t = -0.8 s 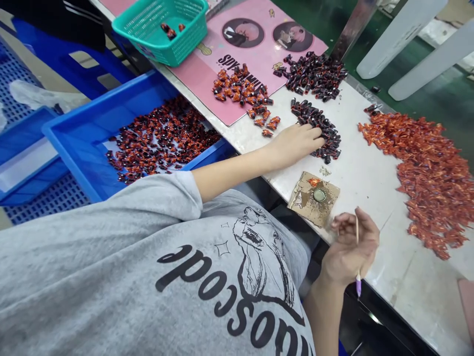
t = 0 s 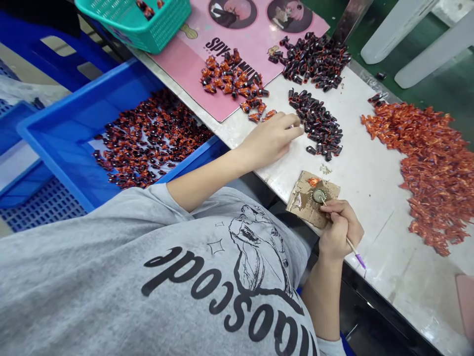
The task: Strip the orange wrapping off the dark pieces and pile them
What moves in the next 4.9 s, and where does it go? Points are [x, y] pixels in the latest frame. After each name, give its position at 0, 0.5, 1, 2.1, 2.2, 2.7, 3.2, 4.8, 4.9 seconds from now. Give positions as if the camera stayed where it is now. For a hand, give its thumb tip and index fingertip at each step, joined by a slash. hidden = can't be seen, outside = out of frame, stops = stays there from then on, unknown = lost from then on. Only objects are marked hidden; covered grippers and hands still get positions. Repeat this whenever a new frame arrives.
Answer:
wooden stick with purple end: [347, 238] [343, 240] [353, 233] [383, 245] [387, 255] [376, 256] [384, 271] [461, 278] [450, 270]
small dark plastic piece: hidden hidden [306, 195] [313, 195] [317, 199] [321, 203] [321, 208] [313, 200] [316, 204]
left hand: [285, 139]/[301, 136] [293, 131]/[306, 137] [316, 194]/[320, 185] [321, 198]/[324, 188] [324, 201]/[327, 191] [328, 204]/[331, 194] [327, 209]/[332, 198] [317, 210]/[319, 194] [321, 212]/[322, 197]
right hand: [332, 214]/[321, 212] [331, 217]/[319, 214] [335, 205]/[332, 203] [365, 217]/[347, 214] [364, 221]/[348, 217] [351, 222]/[336, 215] [357, 232]/[345, 223] outside/[438, 255] unknown

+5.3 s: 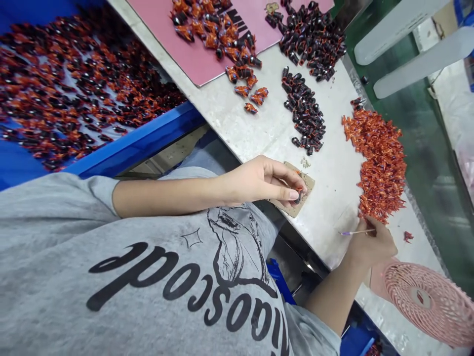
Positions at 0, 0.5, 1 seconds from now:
wooden stick with purple end: [361, 232] [322, 231] [317, 240]
small dark plastic piece: [295, 198] [310, 197] [309, 204]
small orange plastic piece: hidden [318, 194] [317, 204]
left hand: [303, 205]/[304, 192] [312, 202]/[317, 191] [310, 208]/[314, 197]
right hand: [358, 211]/[363, 216] [315, 200]/[317, 199] [307, 211]/[326, 205]

